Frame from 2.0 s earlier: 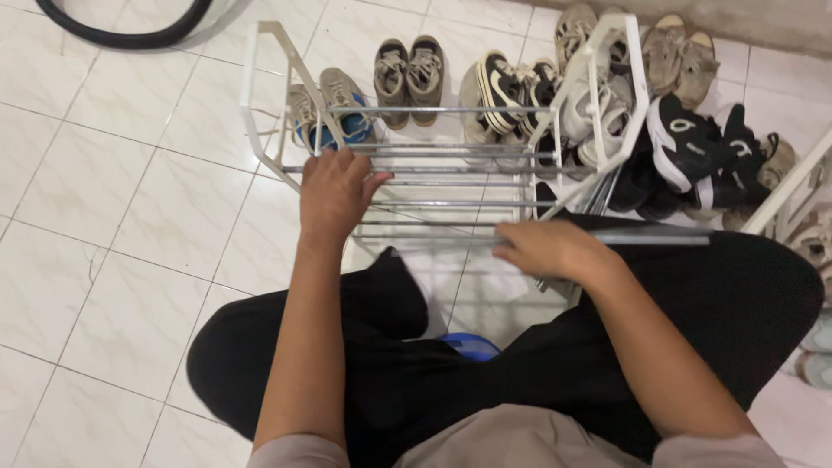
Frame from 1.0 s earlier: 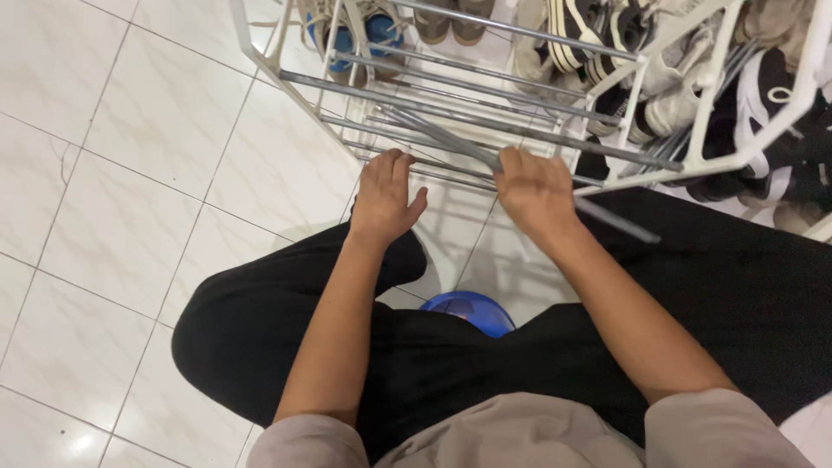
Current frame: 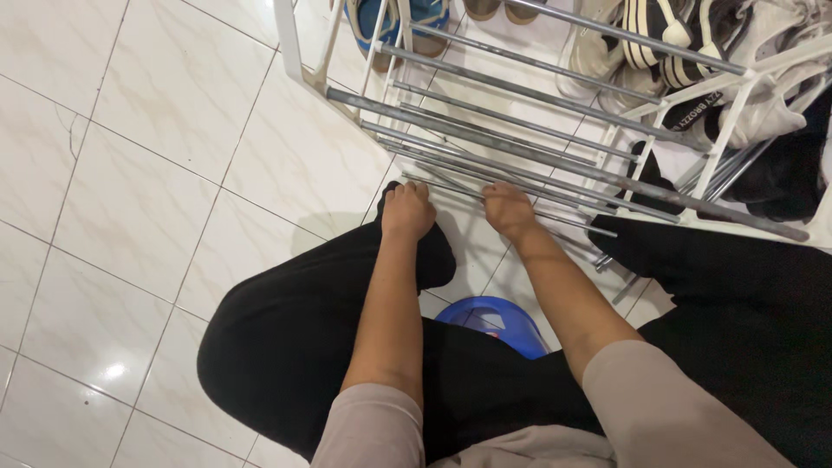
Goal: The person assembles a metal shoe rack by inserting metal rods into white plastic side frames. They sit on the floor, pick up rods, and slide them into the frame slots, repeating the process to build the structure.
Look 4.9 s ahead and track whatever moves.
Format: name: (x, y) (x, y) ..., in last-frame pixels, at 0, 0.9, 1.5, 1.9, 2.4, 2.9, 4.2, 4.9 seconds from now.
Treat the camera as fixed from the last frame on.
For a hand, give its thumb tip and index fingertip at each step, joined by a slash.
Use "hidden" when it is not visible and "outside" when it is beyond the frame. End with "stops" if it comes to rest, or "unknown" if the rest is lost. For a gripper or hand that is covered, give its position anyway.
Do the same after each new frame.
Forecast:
white-framed metal shoe rack: (546, 124) (546, 124) (544, 116) (527, 121) (537, 127) (562, 129) (563, 125) (564, 120)
gray metal rod: (510, 208) (581, 258) (652, 176) (632, 142) (586, 66) (620, 94) (612, 102) (644, 58)
gray metal rod: (487, 212) (507, 223) stops
left hand: (425, 203)/(422, 193) (463, 215)/(457, 204) (371, 55)/(361, 6) (354, 49)/outside (342, 18)/(334, 6) (355, 49)/(346, 18) (358, 42)/(347, 6) (368, 47)/(354, 28)
right hand: (485, 199)/(486, 198) (502, 232)/(505, 228) (576, 127)/(579, 91) (497, 45)/(500, 31) (440, 26)/outside (440, 60)/(409, 13) (414, 36)/(425, 41) (400, 32)/(425, 23)

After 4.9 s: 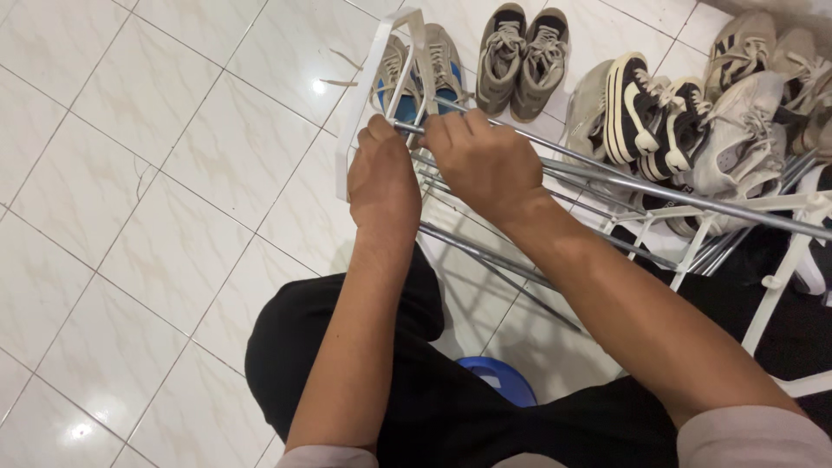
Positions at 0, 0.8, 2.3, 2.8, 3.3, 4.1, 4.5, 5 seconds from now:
gray metal rod: (621, 182) (628, 210) (594, 204) (597, 192) (598, 194) (600, 190) (599, 184) (588, 170)
left hand: (396, 147)/(387, 131) (394, 146)/(392, 134) (413, 136)/(403, 134) (405, 131)/(407, 131) (416, 132)/(406, 127) (401, 113)/(413, 126) (426, 120)/(409, 110) (415, 107)/(405, 111)
right hand: (425, 142)/(446, 137) (422, 147)/(444, 142) (442, 129)/(447, 153) (442, 137)/(461, 142) (443, 123)/(459, 149) (451, 129)/(480, 143) (457, 121)/(477, 141) (547, 186)/(581, 158)

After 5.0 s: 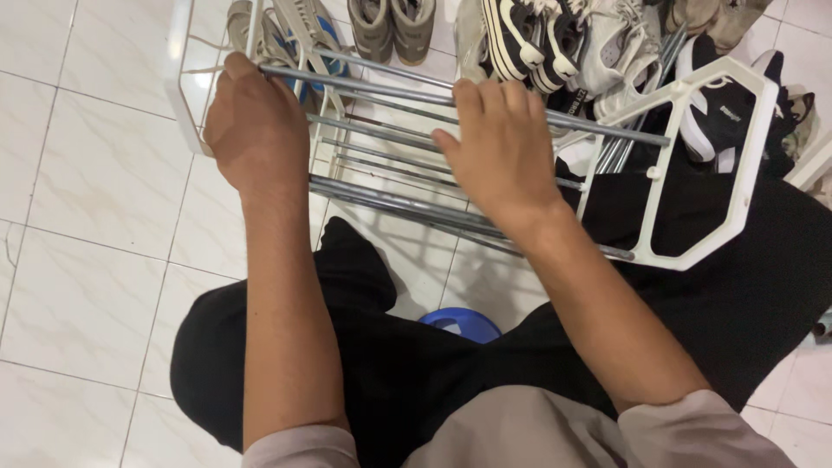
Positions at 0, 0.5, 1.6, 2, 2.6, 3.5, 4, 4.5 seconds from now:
white-framed metal shoe rack: (468, 149) (469, 142) (481, 148) (459, 160) (452, 156) (451, 152) (456, 149) (456, 147)
gray metal rod: (465, 104) (474, 98) (506, 124) (497, 142) (482, 138) (480, 138) (486, 133) (484, 132)
left hand: (266, 76)/(256, 84) (258, 71)/(255, 74) (597, 152)/(631, 118) (627, 133)/(613, 136) (619, 133)/(605, 133) (623, 146)/(606, 134) (623, 148)/(613, 129) (622, 146)/(601, 137)
right hand: (430, 131)/(455, 92) (438, 89)/(449, 95) (661, 174)/(730, 150) (680, 154)/(689, 138) (709, 138)/(689, 122) (693, 137)/(685, 129) (665, 116)/(689, 147) (641, 120)/(684, 158)

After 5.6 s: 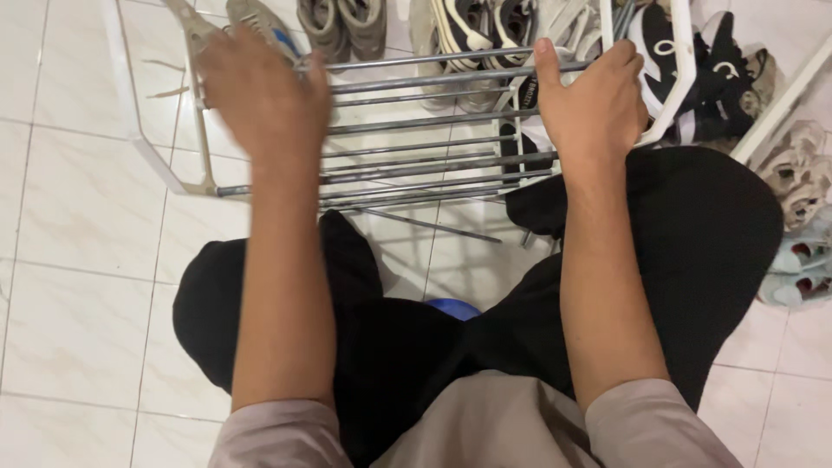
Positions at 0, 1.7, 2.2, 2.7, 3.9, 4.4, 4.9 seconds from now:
gray metal rod: (410, 82) (461, 64) (502, 54) stops
gray metal rod: (429, 225) (429, 225) (429, 225) (402, 202) (428, 206) (453, 209) (501, 182)
left hand: (328, 45)/(255, 32) (279, 69)/(246, 82) (422, 253)/(408, 244) (345, 204)/(344, 197) (347, 209)/(346, 210) (362, 181)/(351, 182) (333, 103)/(317, 108)
right hand: (540, 50)/(611, 63) (558, 41)/(611, 16) (420, 186)/(426, 177) (416, 224)/(418, 212) (430, 210)/(428, 204) (380, 207)/(396, 205) (382, 160)/(387, 148)

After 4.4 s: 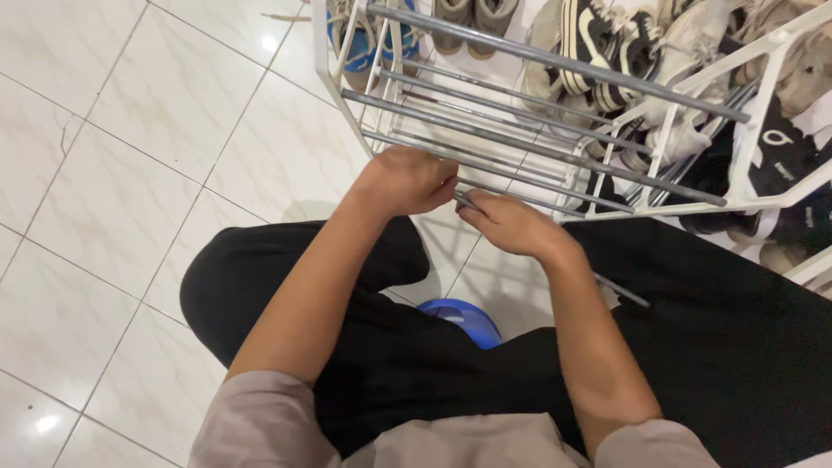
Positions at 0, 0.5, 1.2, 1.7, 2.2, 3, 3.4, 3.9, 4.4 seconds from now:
white-framed metal shoe rack: (539, 110) (539, 110) (541, 112) (556, 103) (546, 116) (547, 121) (540, 121) (546, 125) (544, 130)
gray metal rod: (559, 62) (559, 62) (546, 88) (557, 65) (558, 71) (563, 76) (552, 90) (556, 105) (551, 106)
gray metal rod: (526, 237) (612, 233) (630, 99) outside (596, 55) (584, 23) (583, 35) (583, 28) (585, 35)
left hand: (452, 181)/(439, 178) (478, 101)/(460, 101) outside outside outside (361, 2)/outside (363, 6)/outside (362, 12)/outside (369, 4)/outside
right hand: (459, 212)/(471, 214) (506, 171)/(507, 160) (496, 7)/outside outside outside outside (419, 10)/(422, 3) (413, 8)/(429, 14) (410, 17)/(424, 14)

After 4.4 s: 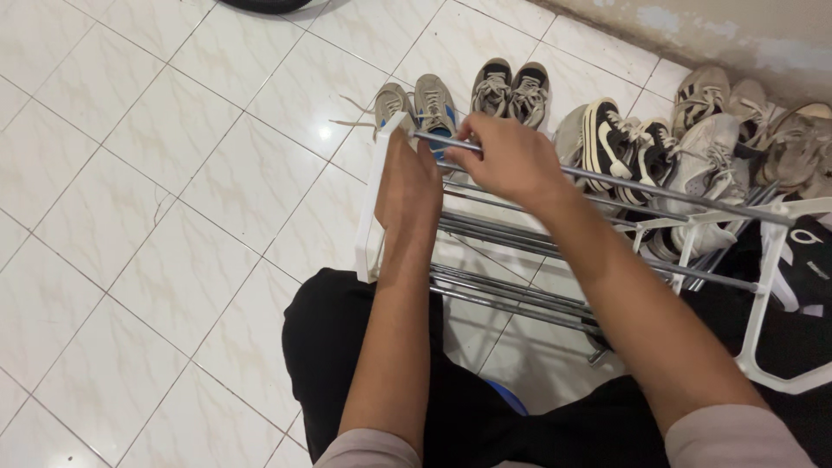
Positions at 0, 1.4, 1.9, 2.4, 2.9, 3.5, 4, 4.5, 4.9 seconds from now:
gray metal rod: (603, 178) (619, 165) (606, 164) (623, 167) (597, 169) (611, 173) (594, 169) (600, 182) (604, 172)
right hand: (455, 149)/(466, 145) (445, 131)/(448, 145) (444, 139)/(459, 134) (450, 135)/(461, 156) (445, 146)/(459, 140) (444, 141)/(459, 152) (456, 160)/(470, 135) (476, 153)/(489, 152) (474, 140)/(482, 155)

